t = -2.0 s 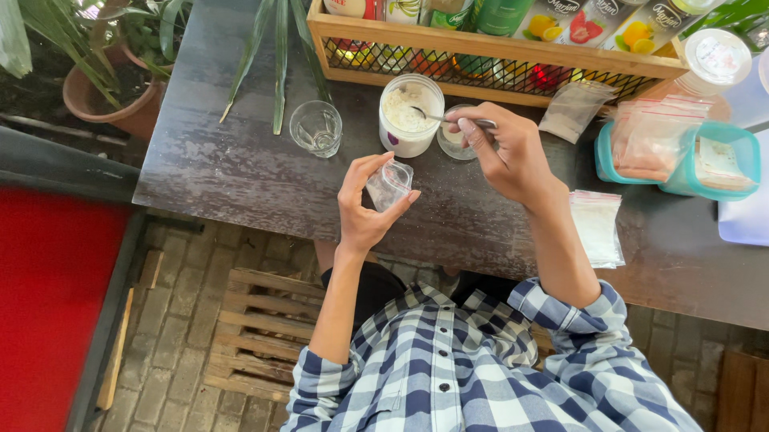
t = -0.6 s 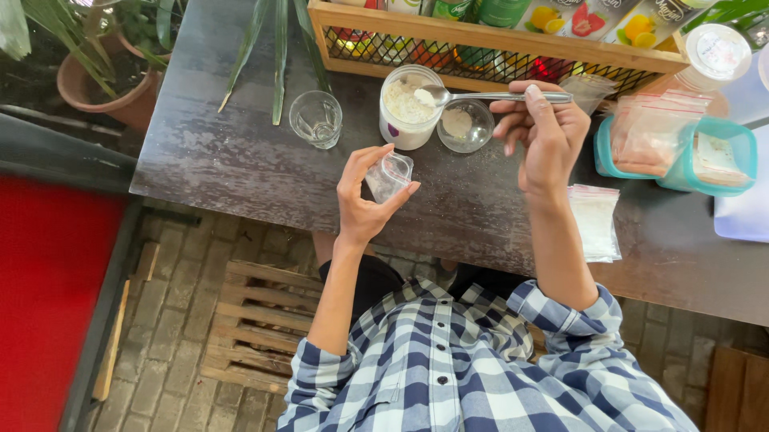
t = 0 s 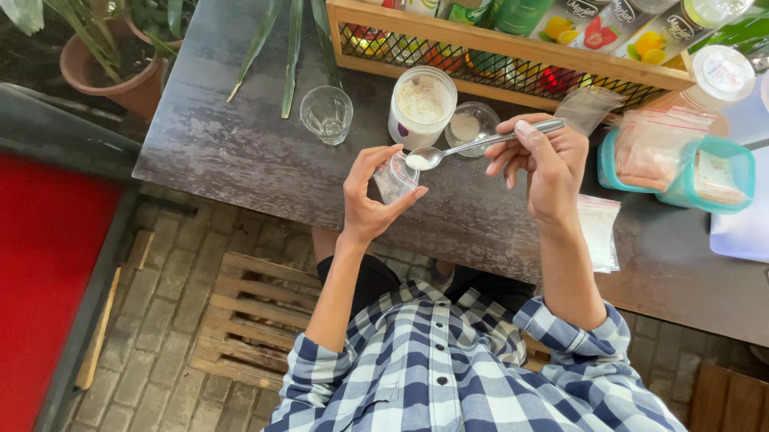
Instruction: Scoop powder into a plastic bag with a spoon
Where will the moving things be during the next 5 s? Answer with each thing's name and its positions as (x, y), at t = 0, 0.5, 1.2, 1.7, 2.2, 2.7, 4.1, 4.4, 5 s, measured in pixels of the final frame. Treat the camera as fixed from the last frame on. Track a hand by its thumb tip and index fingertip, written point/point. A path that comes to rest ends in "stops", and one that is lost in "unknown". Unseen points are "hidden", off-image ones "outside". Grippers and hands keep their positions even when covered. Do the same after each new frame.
long metal spoon: (484, 142) (459, 155) (429, 188) (449, 173) (510, 125) (480, 109) (486, 142) (476, 150) (454, 167)
right hand: (521, 125)/(502, 129) (484, 144)/(467, 149) (445, 194)/(428, 191) (469, 171)/(453, 169) (560, 107)/(531, 114) (504, 103)/(487, 105) (535, 137)/(509, 135) (517, 144)/(496, 144) (481, 170)/(464, 170)

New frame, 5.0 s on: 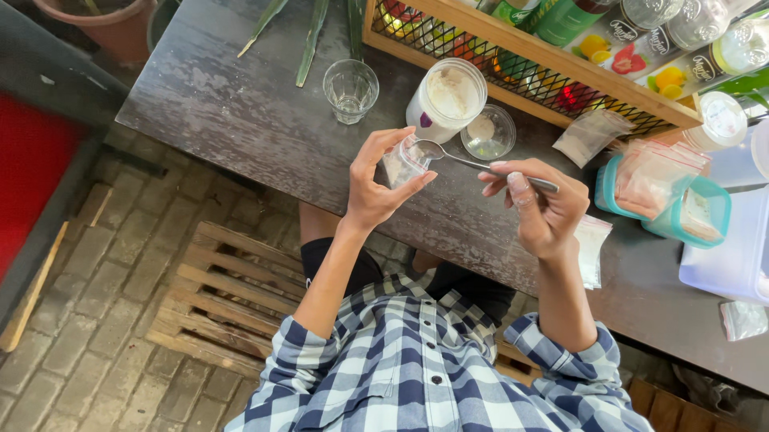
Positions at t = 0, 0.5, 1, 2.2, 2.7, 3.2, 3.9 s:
long metal spoon: (483, 167) (467, 183) (520, 130) (508, 110) (522, 125) (519, 164) (495, 183)
right hand: (512, 173)/(493, 171) (489, 197)/(473, 192) (563, 135)/(542, 129) (535, 121)/(521, 112) (560, 135)/(543, 126) (562, 172)/(545, 166) (523, 192)/(512, 188)

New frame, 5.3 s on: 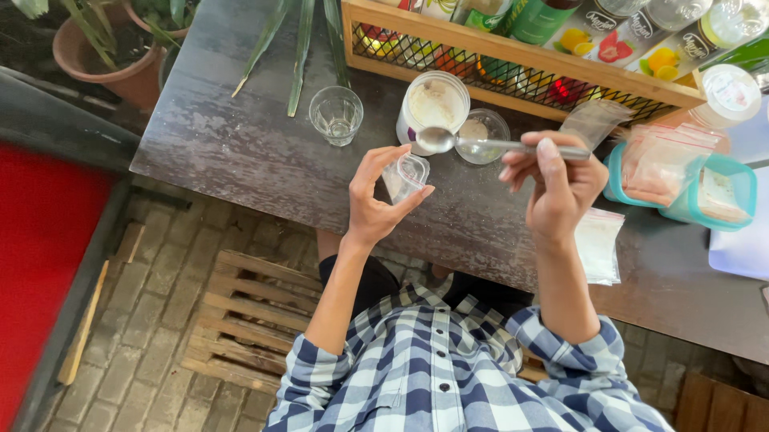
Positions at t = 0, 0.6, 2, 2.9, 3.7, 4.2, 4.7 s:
long metal spoon: (500, 145) (506, 98) (502, 105) (482, 138) (456, 164) (454, 163) (466, 168)
small clear zip bag: (405, 178) (406, 174) (403, 167) (393, 166) (391, 172) (394, 173) (404, 177)
left hand: (433, 188)/(407, 147) (431, 179)/(406, 145) (429, 170)/(403, 140) (423, 170)/(391, 136) (421, 175)/(390, 141) (423, 177)/(392, 143) (430, 179)/(406, 151)
right hand: (547, 142)/(527, 138) (546, 90)/(524, 91) (542, 106)/(523, 100) (529, 130)/(509, 130) (483, 166)/(467, 169) (478, 164)/(463, 165) (492, 163)/(474, 164)

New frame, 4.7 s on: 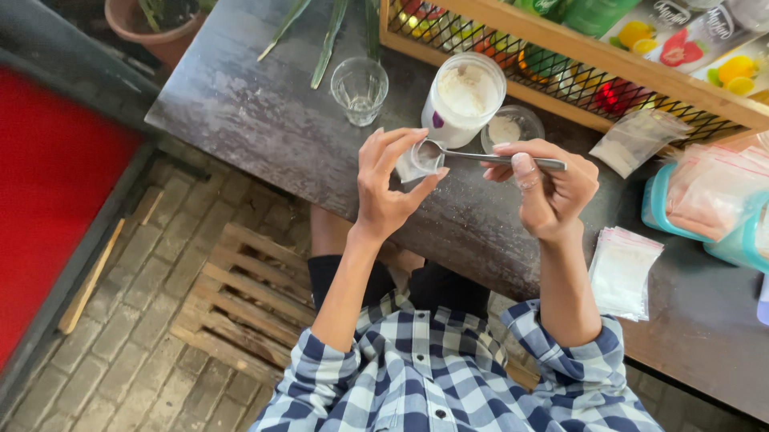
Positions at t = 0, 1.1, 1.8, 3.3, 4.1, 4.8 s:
long metal spoon: (488, 157) (514, 109) (549, 106) (474, 151) (472, 152) (497, 141)
left hand: (446, 169)/(423, 133) (454, 174)/(435, 130) (453, 172)/(432, 128) (438, 160)/(406, 120) (442, 167)/(412, 123) (449, 172)/(422, 127)
right hand: (519, 154)/(498, 155) (535, 122)/(521, 114) (600, 105)/(567, 104) (508, 146)/(490, 152) (489, 158)/(480, 156) (530, 131)/(515, 132)

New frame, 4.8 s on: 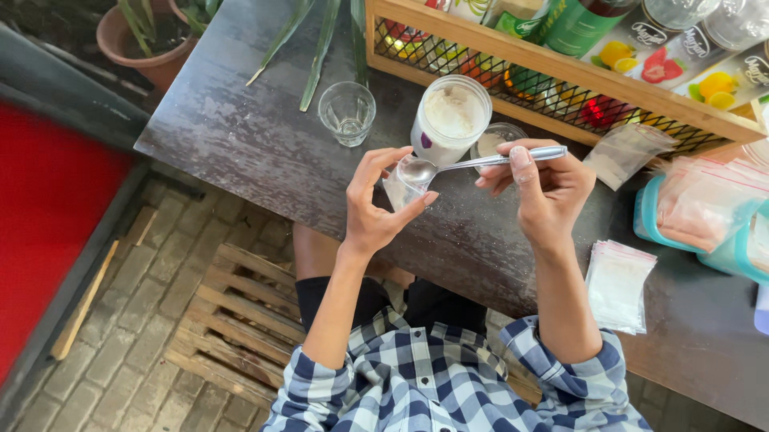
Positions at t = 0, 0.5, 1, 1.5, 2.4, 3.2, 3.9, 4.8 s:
long metal spoon: (483, 161) (538, 125) (509, 123) (504, 124) (534, 125) (495, 150) (471, 165) (471, 168)
left hand: (436, 191)/(408, 149) (441, 194)/(417, 152) (441, 193)/(418, 152) (441, 192)/(419, 151) (434, 184)/(408, 148) (428, 188)/(398, 151) (424, 186)/(391, 150) (425, 185)/(391, 148)
right hand: (515, 151)/(500, 151) (577, 127)/(555, 124) (513, 133)/(502, 121) (522, 131)/(506, 121) (593, 123)/(563, 118) (552, 147)/(527, 143) (516, 163)/(493, 166) (520, 165)/(492, 167)

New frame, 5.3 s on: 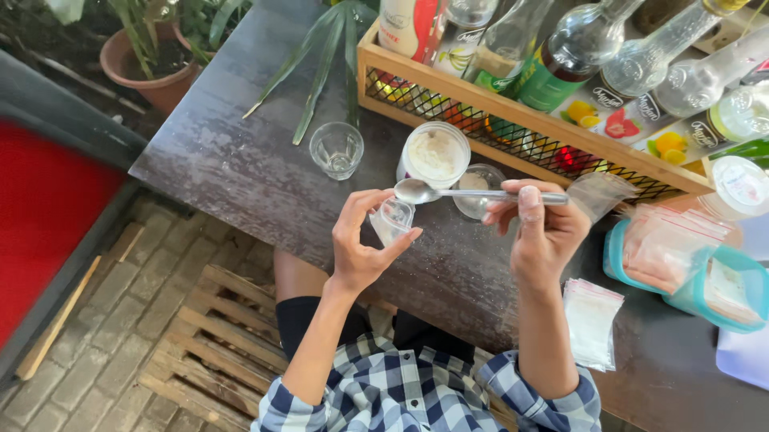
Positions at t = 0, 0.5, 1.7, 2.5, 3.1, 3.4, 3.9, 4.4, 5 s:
long metal spoon: (481, 193) (505, 163) (482, 167) (509, 170) (505, 185) (502, 192) (492, 201) (482, 216) (480, 217)
small clear zip bag: (392, 221) (418, 214) (418, 211) (411, 216) (409, 223) stops
left hand: (420, 227)/(390, 193) (446, 220)/(417, 188) (448, 216)/(419, 185) (441, 223)/(407, 188) (438, 229)/(406, 190) (437, 233)/(401, 190) (437, 233)/(403, 190) (434, 235)/(408, 194) (436, 235)/(408, 194)
right hand: (529, 188)/(506, 187) (526, 165)/(514, 164) (501, 167)/(492, 166) (565, 173)/(537, 168) (570, 180)/(539, 179) (563, 182)/(531, 182) (544, 190)/(517, 192) (524, 213)/(503, 210) (518, 222)/(494, 221)

